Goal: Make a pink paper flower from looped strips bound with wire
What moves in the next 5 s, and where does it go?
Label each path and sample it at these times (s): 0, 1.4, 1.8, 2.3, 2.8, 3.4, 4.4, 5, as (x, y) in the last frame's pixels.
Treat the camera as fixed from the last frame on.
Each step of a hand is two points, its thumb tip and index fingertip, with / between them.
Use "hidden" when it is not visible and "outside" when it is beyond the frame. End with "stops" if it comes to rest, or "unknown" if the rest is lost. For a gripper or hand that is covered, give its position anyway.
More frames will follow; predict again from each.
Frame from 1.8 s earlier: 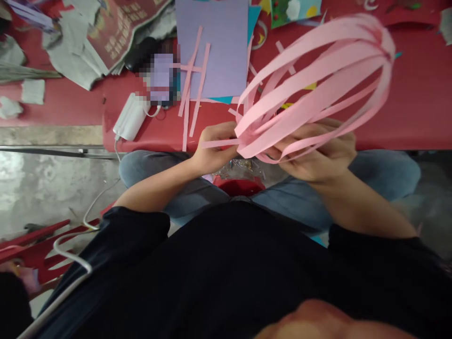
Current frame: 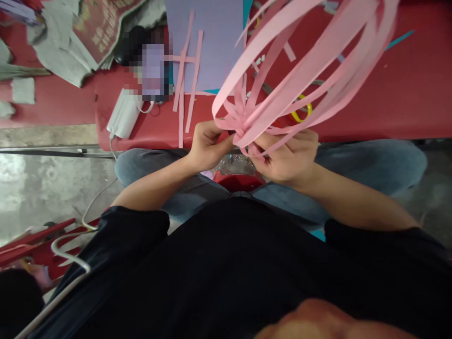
pink looped paper flower: (304, 71) (311, 70) (262, 54) (246, 38) (262, 42) (273, 42) (264, 57) (271, 64)
left hand: (243, 147)/(243, 138) (243, 146)/(244, 138) (238, 130)/(239, 128) (236, 121)/(238, 114) (242, 121)/(240, 122) (244, 125)/(242, 125) (248, 140)/(235, 133) (249, 147)/(240, 135)
right hand: (250, 149)/(244, 130) (250, 148)/(243, 140) (251, 142)/(257, 138) (255, 124)/(260, 120) (291, 128)/(285, 127) (290, 135)/(288, 133) (255, 141)/(247, 136) (254, 142)/(248, 134)

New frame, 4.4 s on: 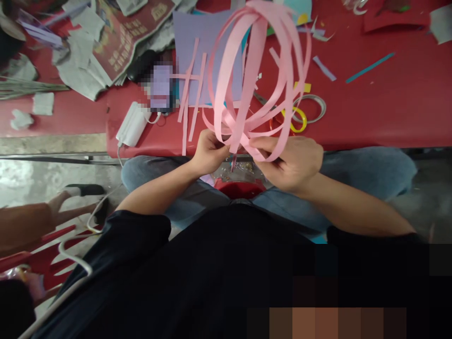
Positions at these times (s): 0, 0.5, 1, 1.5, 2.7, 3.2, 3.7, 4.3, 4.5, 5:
pink looped paper flower: (258, 80) (264, 86) (240, 71) (224, 64) (229, 76) stops
white tape roll: (309, 107) (309, 107) (309, 107) (304, 109) (263, 124) (261, 123) (258, 130) (259, 129) (259, 125) (284, 114)
left hand: (247, 149)/(235, 142) (247, 155)/(239, 144) (238, 128)/(240, 127) (224, 99)/(225, 107) (243, 145)/(248, 122) (236, 136)/(237, 133) (238, 140)/(243, 137) (241, 135)/(241, 139) (235, 120)/(231, 129) (221, 117)/(228, 111)
right hand: (252, 150)/(246, 145) (252, 150)/(246, 144) (267, 134)/(261, 127) (310, 119)/(307, 117) (253, 143)/(258, 141) (248, 136)/(247, 126) (249, 140)/(249, 142) (251, 140)/(247, 140) (252, 141)/(246, 138) (297, 96)/(297, 92)

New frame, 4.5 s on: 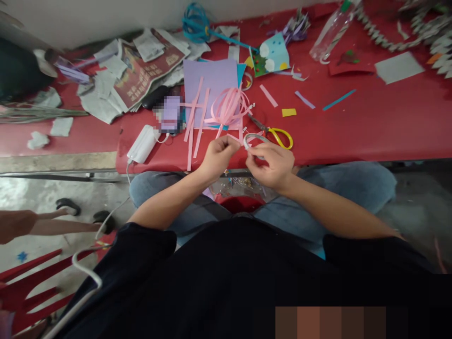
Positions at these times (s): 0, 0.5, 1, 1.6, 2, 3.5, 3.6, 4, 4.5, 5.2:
pink looped paper flower: (230, 107) (230, 107) (230, 107) (230, 107) (230, 107) (231, 108) (230, 107) (236, 107) (265, 96) (281, 108)
white tape roll: (257, 144) (279, 134) (296, 127) stops
small white tape piece: hidden (229, 131) (254, 149) (256, 151) (258, 150) (244, 176) (241, 173) hidden hidden hidden
left hand: (236, 140)/(233, 147) (226, 137)/(231, 133) (244, 172)/(253, 148) (248, 176)/(259, 150) (249, 180)/(257, 148) (218, 138)/(211, 117) (223, 138)/(215, 117) (222, 137)/(205, 109) (238, 148)/(211, 118) (242, 156)/(219, 128)
right hand: (251, 157)/(246, 154) (285, 121)/(285, 118) (256, 157)/(262, 161) (261, 156)/(270, 166) (260, 155)/(270, 165) (247, 176)/(245, 178) (249, 168)/(244, 172) (246, 146)/(247, 145) (261, 146)/(263, 129) (256, 147)/(253, 133)

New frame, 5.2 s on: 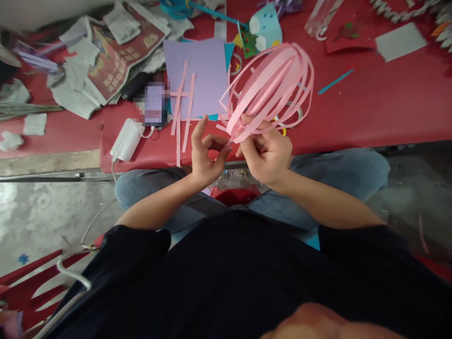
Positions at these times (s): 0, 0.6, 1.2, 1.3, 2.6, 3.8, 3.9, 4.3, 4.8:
pink looped paper flower: (270, 92) (277, 85) (281, 85) (282, 86) (286, 92) (272, 76) (273, 76) (268, 78) (266, 85)
left hand: (231, 149)/(202, 118) (231, 156)/(202, 125) (230, 158)/(201, 126) (230, 158)/(200, 127) (231, 162)/(203, 127) (228, 161)/(197, 126) (228, 160)/(198, 126) stops
right hand: (243, 139)/(240, 123) (240, 148)/(236, 136) (244, 149)/(239, 139) (244, 150)/(242, 135) (246, 155)/(234, 142) (242, 147)/(232, 138) (244, 144)/(235, 137) (243, 144)/(236, 141) (242, 159)/(238, 156)

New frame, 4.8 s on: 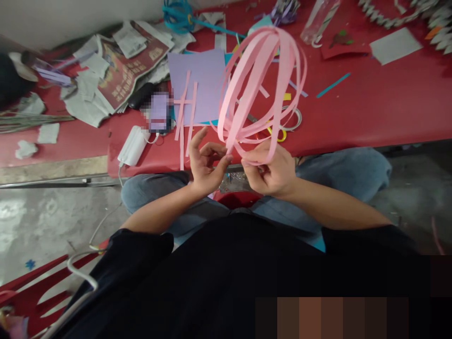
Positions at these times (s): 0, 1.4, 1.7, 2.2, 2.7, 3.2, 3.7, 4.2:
pink looped paper flower: (263, 92) (275, 98) (276, 98) (276, 99) (280, 105) (281, 101) (249, 96) (245, 105)
left hand: (232, 160)/(202, 131) (236, 167)/(207, 134) (236, 167)/(208, 135) (236, 166)/(209, 134) (237, 168)/(212, 137) (237, 170)/(211, 137) (230, 151)/(208, 125) (226, 135)/(197, 114)
right hand: (244, 161)/(240, 158) (240, 158)/(237, 153) (243, 154)/(239, 148) (239, 155)/(239, 145) (240, 157)/(240, 148) (242, 157)/(241, 140) (257, 139)/(257, 140) (246, 125)/(260, 131)

